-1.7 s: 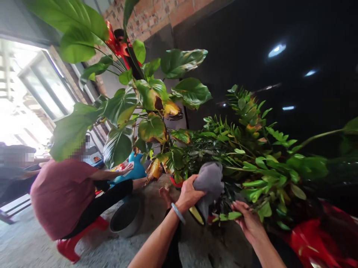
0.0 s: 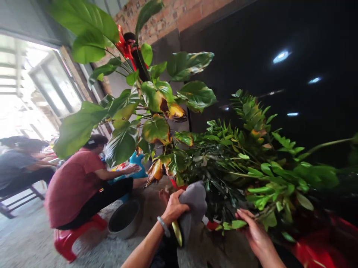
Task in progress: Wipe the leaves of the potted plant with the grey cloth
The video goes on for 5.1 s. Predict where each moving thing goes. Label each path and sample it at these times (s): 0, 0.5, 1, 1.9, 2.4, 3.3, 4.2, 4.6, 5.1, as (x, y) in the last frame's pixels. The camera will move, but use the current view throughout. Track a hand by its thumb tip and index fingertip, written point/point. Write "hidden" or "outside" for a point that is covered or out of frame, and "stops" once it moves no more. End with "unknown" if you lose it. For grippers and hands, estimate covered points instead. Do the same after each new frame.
grey and yellow cloth: (191, 207) (190, 195) (193, 187) (209, 194) (206, 190) (203, 213) (186, 182) (184, 177) (194, 245)
left hand: (186, 207)/(186, 198) (187, 199)/(185, 191) (190, 193)/(188, 185) (204, 197)/(205, 182) (202, 193)/(202, 178) (199, 210)/(199, 200) (183, 184)/(183, 177) (180, 177)/(179, 169) (189, 239)/(188, 230)

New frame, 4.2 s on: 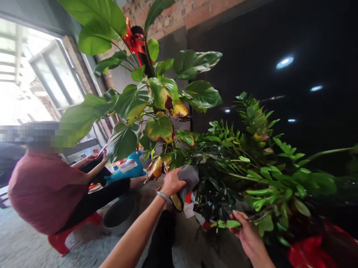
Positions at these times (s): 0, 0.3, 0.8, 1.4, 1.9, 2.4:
grey and yellow cloth: (187, 182) (185, 176) (192, 246) (194, 221) (208, 206) (213, 214)
left hand: (183, 184)/(184, 176) (181, 177)/(180, 169) (187, 240)/(186, 230) (188, 220)/(184, 214) (207, 243)/(203, 215) (199, 239)/(200, 218)
right hand: (230, 209)/(235, 213) (233, 210)/(236, 213) (235, 211)/(237, 213) (207, 228)/(205, 215) (201, 232)/(205, 223) unknown

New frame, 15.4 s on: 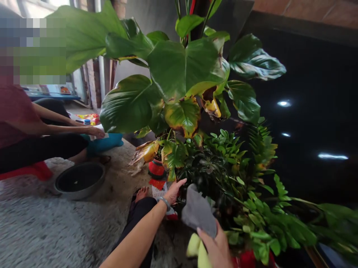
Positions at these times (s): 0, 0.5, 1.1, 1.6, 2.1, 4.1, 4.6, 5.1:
grey and yellow cloth: (198, 220) (206, 222) (191, 222) (201, 220) hidden hidden outside outside
left hand: (187, 179)/(186, 174) (195, 188)/(191, 179) (190, 189)/(188, 183) (188, 188)/(186, 184) (189, 187)/(185, 183) (207, 211)/(207, 214) (210, 234)/(211, 228) (204, 224)/(203, 222)

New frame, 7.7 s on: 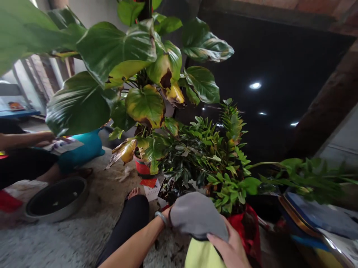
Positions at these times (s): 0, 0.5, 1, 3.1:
grey and yellow cloth: (200, 226) (198, 212) (185, 202) hidden
right hand: (217, 225)/(220, 211) (209, 206)/(211, 201) (189, 199)/(195, 192) unknown

